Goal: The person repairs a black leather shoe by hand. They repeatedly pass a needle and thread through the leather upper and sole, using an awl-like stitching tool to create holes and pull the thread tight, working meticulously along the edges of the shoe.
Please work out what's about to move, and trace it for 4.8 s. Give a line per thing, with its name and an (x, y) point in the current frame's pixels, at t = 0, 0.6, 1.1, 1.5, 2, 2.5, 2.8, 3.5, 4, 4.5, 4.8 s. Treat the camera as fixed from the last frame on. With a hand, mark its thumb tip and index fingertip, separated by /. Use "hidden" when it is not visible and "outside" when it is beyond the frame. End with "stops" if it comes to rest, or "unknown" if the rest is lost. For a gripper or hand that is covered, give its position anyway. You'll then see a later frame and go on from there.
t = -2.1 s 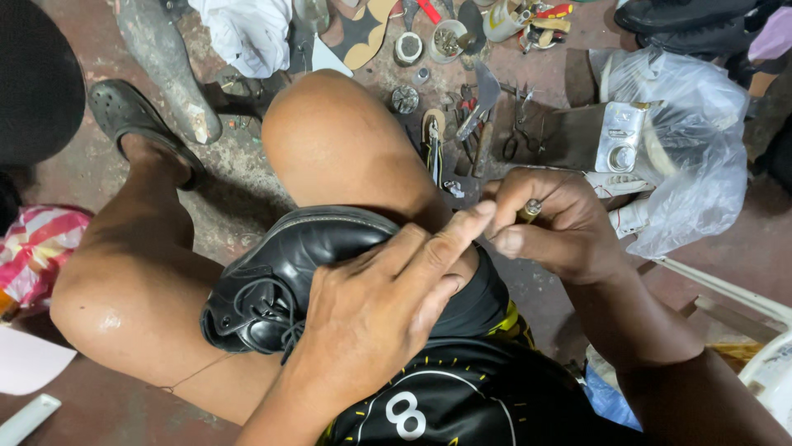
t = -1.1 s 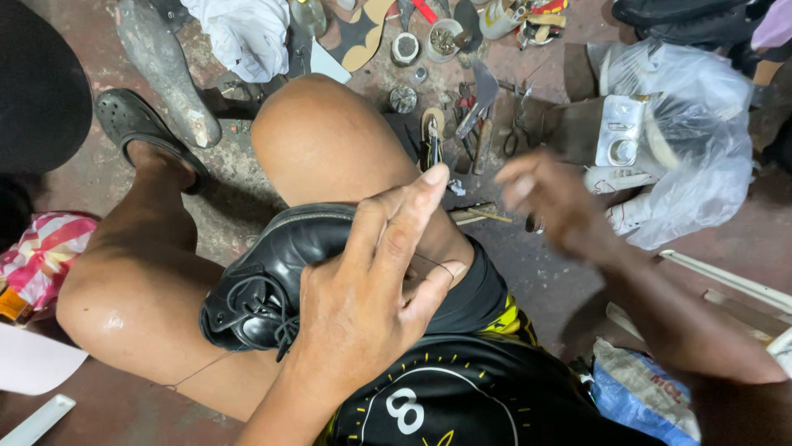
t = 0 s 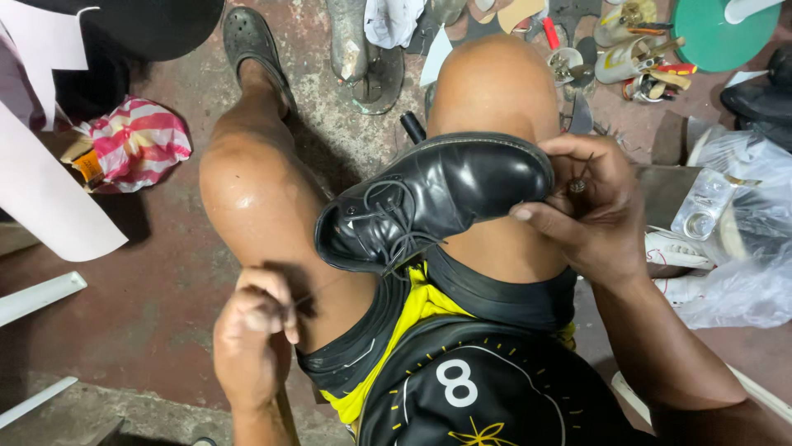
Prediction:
black leather lace-up shoe: (431, 198) (420, 206) (405, 202) (415, 201) (396, 210) (405, 208) (402, 204) (401, 206) (444, 182) (465, 180) (464, 187)
wooden-handled stitching awl: (577, 188) (559, 209) (542, 199) (555, 199) (549, 236) (535, 213) (540, 206) (535, 201) (531, 188) (573, 227) (572, 230)
black stitching thread: (319, 290) (293, 258) (264, 282) (260, 271) (237, 278) (244, 279) (302, 232) (243, 278) (252, 237) (274, 232) (274, 232)
left hand: (276, 301)/(286, 308) (250, 264)/(221, 300) (175, 295)/(174, 300) (328, 264)/(323, 246) (340, 249)/(316, 270) (342, 248)/(332, 264) (324, 248)/(311, 267) (330, 264)/(315, 279) (436, 253)/(400, 174) (491, 218)/(489, 113) (492, 222)/(491, 118)
right hand: (517, 210)/(547, 154) (500, 216)/(533, 161) (488, 215)/(524, 156) (499, 212)/(539, 154) (518, 276)/(533, 168) (467, 239)/(494, 159) (466, 231)/(495, 153) (466, 223)/(489, 159) (466, 220)/(486, 148) (551, 216)/(535, 191) (531, 222)/(508, 188)

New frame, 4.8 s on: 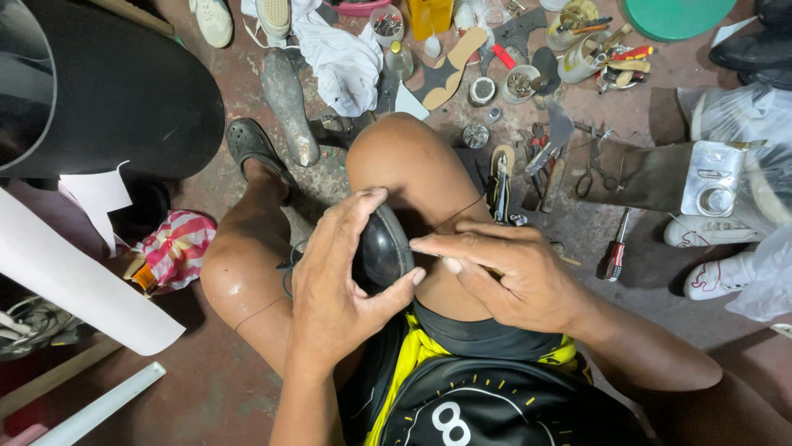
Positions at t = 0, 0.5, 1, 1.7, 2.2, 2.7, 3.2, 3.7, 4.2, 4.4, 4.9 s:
black leather lace-up shoe: (379, 250) (386, 247) (395, 243) (399, 242) (383, 241) (319, 275) (309, 288) (325, 294) (328, 267) (334, 264) (366, 243)
wooden-handled stitching awl: (485, 265) (458, 257) (434, 237) (475, 241) (487, 234) (500, 227) stops
black stitching thread: (256, 312) (256, 312) (256, 312) (256, 312) (256, 312) (225, 339) (274, 361) (216, 391) (237, 370) (245, 363) (257, 351)
left hand: (416, 272)/(378, 191) (419, 263)/(378, 192) (427, 256)/(384, 191) (426, 262)/(392, 193) (413, 271)/(370, 200) (292, 330)/(262, 318) (284, 359)/(273, 367) (290, 372)/(274, 351) (258, 394)/(262, 386) (317, 329)/(329, 325) (365, 316)/(364, 299)
right hand: (455, 262)/(423, 239) (472, 273)/(429, 235) (487, 276)/(439, 229) (470, 246)/(443, 233) (435, 247)/(447, 234) (347, 359)/(303, 343) (304, 328)/(301, 324) (334, 316)/(339, 321) (327, 324)/(336, 318) (322, 332)/(330, 322) (325, 335)/(325, 319)

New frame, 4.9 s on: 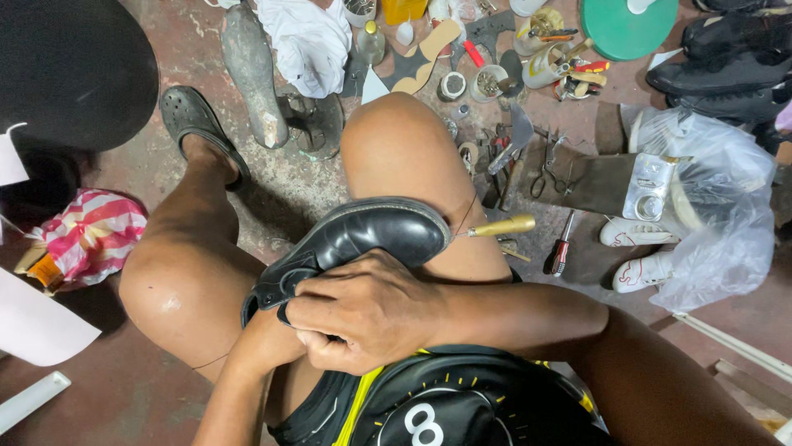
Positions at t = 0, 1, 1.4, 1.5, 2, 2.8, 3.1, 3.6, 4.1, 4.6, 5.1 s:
black leather lace-up shoe: (346, 242) (346, 259) (343, 269) (341, 260) (342, 260) (348, 263) (343, 258) (336, 265) (341, 266) (341, 264) (338, 272)
wooden-handled stitching awl: (497, 227) (458, 242) (443, 248) (443, 247) (444, 243) (453, 243) (446, 244) (431, 249) (447, 247) (482, 228) (485, 228)
black stitching thread: (210, 362) (204, 361) (203, 371) (202, 362) (207, 368) (209, 357) (205, 354) (203, 364) (209, 370) (462, 231) (461, 233)
left hand: (335, 321)/(334, 303) (348, 306)/(365, 278) (346, 306)/(360, 280) (344, 307)/(358, 284) (340, 317)/(352, 291) (336, 320)/(348, 287) (337, 310)/(345, 278) (338, 302)/(346, 271) (328, 316)/(331, 290) (326, 326)/(330, 308) (320, 318)/(328, 305)
right hand: (305, 342)/(308, 325) (491, 255)/(453, 238) (483, 256)/(447, 237) (489, 256)/(446, 238) (452, 255)/(443, 235) (462, 257)/(472, 243) (461, 260)/(462, 245) (439, 262)/(450, 245) (450, 264)/(456, 236) (453, 257)/(489, 222) (462, 253)/(516, 218)

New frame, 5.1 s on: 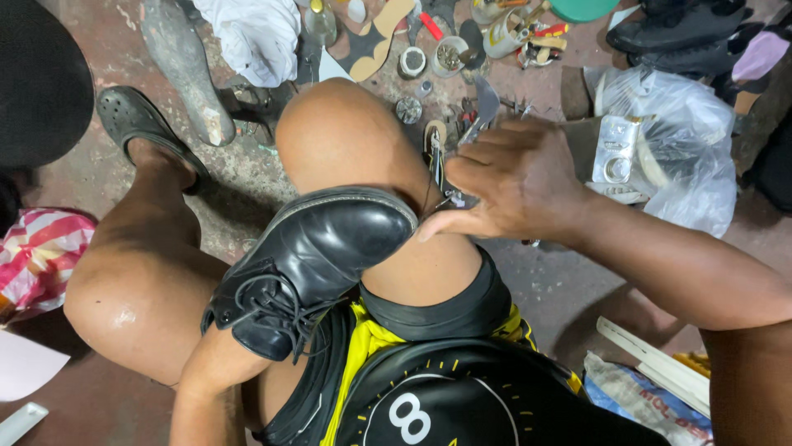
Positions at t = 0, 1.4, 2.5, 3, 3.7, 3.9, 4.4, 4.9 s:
black leather lace-up shoe: (307, 263) (290, 261) (291, 267) (279, 270) (275, 258) (295, 259) (281, 256) (290, 256)
wooden-handled stitching awl: (454, 199) (466, 213) (521, 254) (516, 235) (508, 202) (505, 190) (440, 188) (441, 196)
black stitching thread: (431, 208) (222, 353) (167, 388) (178, 378) (176, 369) (420, 215) (186, 394) (207, 331)
left hand: (292, 313)/(299, 299) (459, 232)/(450, 207) (467, 263)/(477, 150) (464, 262)/(444, 139) (430, 253)/(433, 184) (250, 337)/(175, 305) (159, 430)/(180, 413) (187, 350)/(167, 377)
right hand: (432, 229)/(486, 186) (461, 234)/(490, 207) (479, 228)/(497, 220) (577, 73)/(577, 65) (474, 210)/(450, 173) (509, 200)/(476, 156) (398, 217)/(402, 154) (392, 228)/(399, 167)

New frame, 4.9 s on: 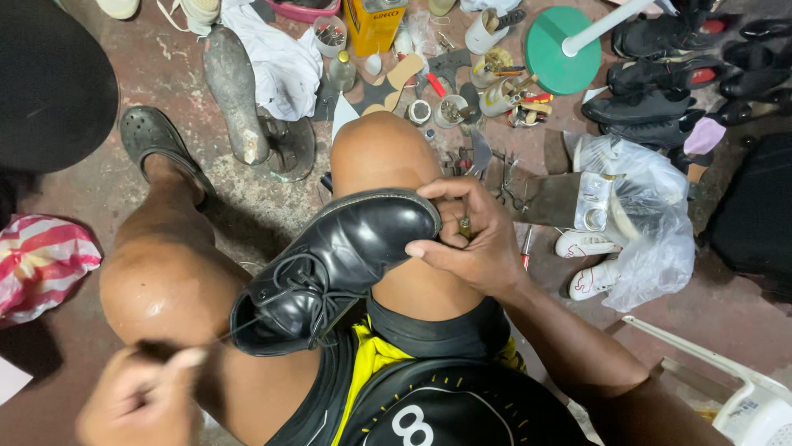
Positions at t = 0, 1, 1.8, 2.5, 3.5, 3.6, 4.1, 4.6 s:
black leather lace-up shoe: (334, 263) (340, 262) (325, 264) (325, 272) (337, 269) (339, 269) (343, 297) (346, 372)
wooden-handled stitching awl: (464, 225) (471, 230) hidden hidden (438, 228) (439, 232) hidden hidden
black stitching thread: (229, 333) hidden (228, 314) (182, 371) (212, 399) stops
left hand: (191, 356)/(168, 383) (283, 318)/(274, 324) (262, 322)/(257, 343) (277, 331)/(272, 315) (231, 322)/(311, 254) (253, 302)/(318, 242) (284, 346)/(329, 264) (305, 383)/(352, 313)
right hand: (416, 251)/(429, 197) (422, 244)/(439, 185) (391, 282)/(403, 199) (377, 270)/(395, 213) (393, 266)/(402, 208) (392, 270)/(402, 210) (405, 298)/(400, 234) (408, 355)/(377, 292)

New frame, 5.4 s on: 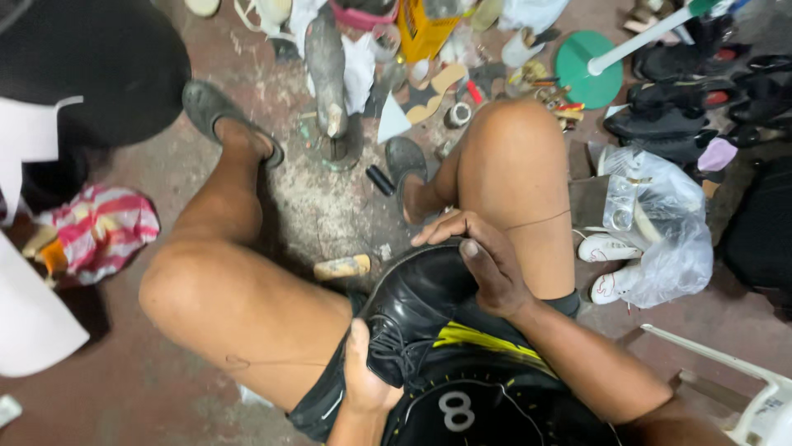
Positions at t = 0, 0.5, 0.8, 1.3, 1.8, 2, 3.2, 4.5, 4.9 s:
black leather lace-up shoe: (411, 304) (428, 296) (416, 290) (425, 271) (425, 262) (427, 255) (405, 255) (428, 313) (409, 325)
wooden-handled stitching awl: hidden (440, 179) (416, 185) (440, 171) (434, 169) (432, 168) hidden hidden hidden
left hand: (359, 321)/(404, 291) (405, 362)/(415, 345) (423, 324)/(431, 299) (429, 277)/(432, 255) (443, 256)/(447, 233) (442, 256)/(446, 233) (429, 234)/(425, 194) (273, 323)/(267, 298) (255, 346)/(237, 323)
right hand: (470, 240)/(436, 239) (448, 195)/(424, 216) (432, 204)/(406, 225) (457, 178)/(422, 208) (451, 177)/(413, 210) (448, 170)/(416, 203) (421, 178)/(394, 207) (399, 202)/(369, 235) (378, 225)/(352, 261)

